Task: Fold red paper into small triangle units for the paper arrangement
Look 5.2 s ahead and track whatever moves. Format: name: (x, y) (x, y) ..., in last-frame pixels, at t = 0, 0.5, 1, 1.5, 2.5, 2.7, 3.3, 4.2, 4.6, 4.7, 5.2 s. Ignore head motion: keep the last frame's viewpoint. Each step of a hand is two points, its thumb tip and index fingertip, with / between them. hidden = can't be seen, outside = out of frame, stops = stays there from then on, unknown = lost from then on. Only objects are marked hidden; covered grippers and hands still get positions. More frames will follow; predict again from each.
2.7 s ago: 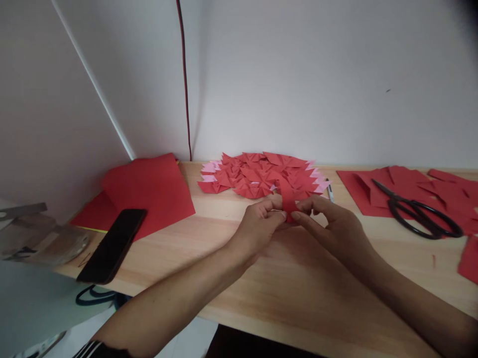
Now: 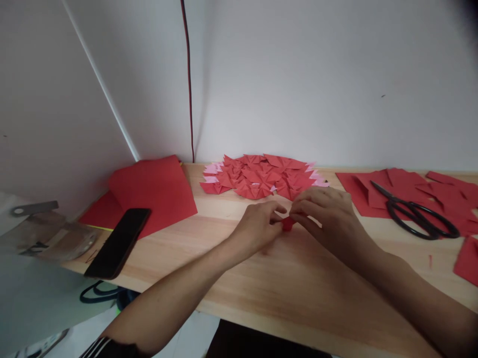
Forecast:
small folded red paper strip: (288, 224) (290, 218) (292, 217) (292, 221) (300, 227) (300, 224) (288, 221) (296, 221) stops
left hand: (282, 227)/(290, 215) (281, 210)/(281, 205) (282, 216)/(281, 207) (283, 215)/(281, 217) (286, 230)/(292, 230) (284, 234)/(290, 227) (280, 237)/(291, 224) (285, 235)/(292, 222) (283, 237)/(293, 222) (281, 237)/(292, 223) (277, 234)/(291, 227)
right hand: (295, 212)/(295, 217) (296, 214)/(300, 222) (298, 212)/(303, 221) (298, 213)/(303, 223) (299, 213)/(307, 224) (301, 212)/(306, 219) (303, 225)/(289, 227) (318, 231)/(300, 220) (315, 232)/(302, 225) (316, 231)/(304, 226) (316, 233)/(305, 228)

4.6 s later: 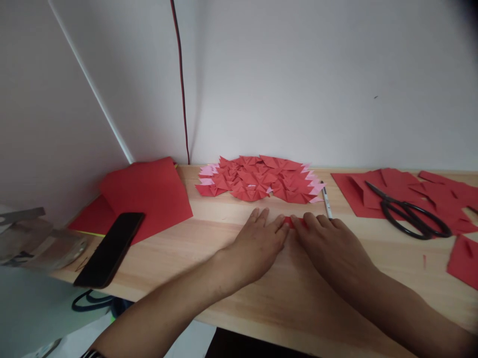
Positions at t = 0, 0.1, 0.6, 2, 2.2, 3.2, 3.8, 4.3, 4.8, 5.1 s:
left hand: (279, 240)/(289, 224) (278, 241)/(289, 225) (274, 237)/(288, 230) (278, 235)/(280, 228) (277, 235)/(278, 231) (271, 242)/(281, 233) (272, 242)/(280, 237) (277, 238)/(279, 238) (282, 242)/(283, 235) (281, 241)/(283, 235)
right hand: (311, 234)/(299, 227) (312, 233)/(301, 228) (313, 235)/(301, 230) (303, 230)/(291, 231) (304, 227)/(291, 230) (289, 217)/(292, 220) (286, 217)/(292, 217) (289, 209)/(296, 216) (293, 221)/(284, 219) (303, 231)/(287, 229)

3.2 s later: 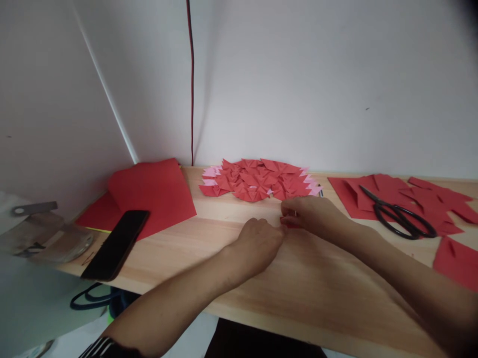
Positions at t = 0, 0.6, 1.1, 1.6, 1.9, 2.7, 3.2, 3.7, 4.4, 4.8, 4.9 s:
left hand: (271, 240)/(280, 232) (272, 240)/(280, 236) (277, 236)/(279, 236) (282, 240)/(283, 233) (281, 238)/(282, 234) (276, 233)/(289, 233) (279, 235)/(286, 238) (280, 235)/(286, 239) (277, 236)/(286, 237) (282, 235)/(286, 239) (282, 235)/(287, 238)
right hand: (288, 217)/(291, 220) (286, 217)/(291, 217) (289, 209)/(296, 216) (292, 220)/(284, 219) (302, 230)/(287, 228) (314, 237)/(289, 227) (313, 238)/(293, 229) (316, 240)/(293, 230) (315, 241)/(289, 228) (317, 240)/(294, 230) (318, 240)/(295, 231)

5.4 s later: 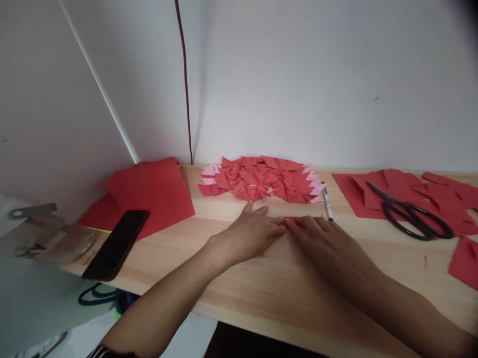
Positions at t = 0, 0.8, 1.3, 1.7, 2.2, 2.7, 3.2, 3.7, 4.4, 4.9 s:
small folded red paper strip: (297, 220) (298, 221) (294, 222) (301, 222) (300, 221) (301, 221) (292, 223) (301, 222) (296, 222) (292, 232)
left hand: (276, 238)/(286, 239) (273, 234)/(281, 241) (276, 235)/(278, 241) (273, 235)/(288, 236) (276, 233)/(288, 239) (271, 235)/(279, 241) (274, 236)/(286, 240) (268, 237)/(281, 239) (276, 233)/(281, 235) (286, 232)/(290, 221)
right hand: (308, 236)/(290, 225) (302, 234)/(292, 225) (307, 233)/(303, 232) (301, 246)/(290, 223) (299, 243)/(299, 228) (296, 240)/(292, 219) (298, 239)/(295, 219) (297, 245)/(293, 223) (302, 236)/(302, 225) (307, 240)/(306, 242)

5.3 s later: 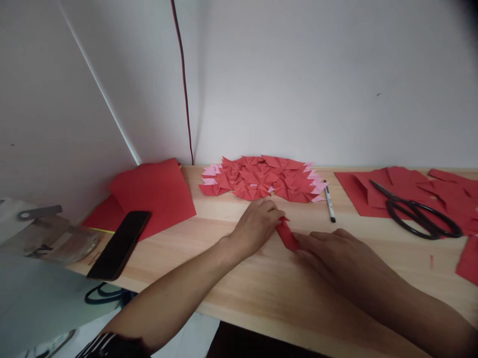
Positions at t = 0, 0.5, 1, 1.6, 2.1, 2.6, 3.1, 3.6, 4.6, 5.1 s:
small folded red paper strip: (287, 235) (284, 226) (288, 227) (287, 221) stops
left hand: (282, 220)/(284, 219) (275, 205)/(283, 205) (278, 201)/(277, 195) (295, 224)/(293, 208) (301, 229)/(292, 218) (296, 219)/(292, 218) stops
right hand: (304, 246)/(301, 253) (308, 236)/(295, 227) (304, 235)/(289, 228) (300, 238)/(291, 239) (300, 227)/(305, 234) (300, 225)/(305, 234) (301, 225)/(308, 235) (300, 225)/(305, 235) (301, 224)/(305, 234) (297, 222)/(303, 235)

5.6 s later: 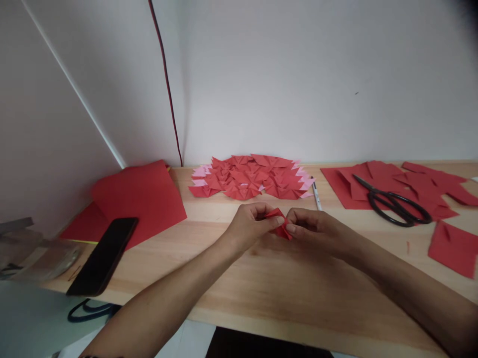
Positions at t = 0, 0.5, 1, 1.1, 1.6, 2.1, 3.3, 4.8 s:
small folded red paper strip: (279, 223) (288, 204) (287, 207) (287, 206) (284, 207) (284, 209) (287, 214) (276, 212)
left hand: (290, 220)/(281, 223) (285, 220)/(281, 214) (295, 224)/(287, 221) (294, 223)/(287, 222) (290, 224)/(279, 223) (294, 219)/(287, 224) (302, 227)/(292, 231) (288, 218)/(280, 226)
right hand: (284, 229)/(296, 236) (294, 208)/(302, 222) (292, 211)/(303, 227) (293, 211)/(303, 228) (288, 213)/(298, 226) (289, 214)/(298, 226) (290, 210)/(299, 222) (286, 223)/(292, 234)

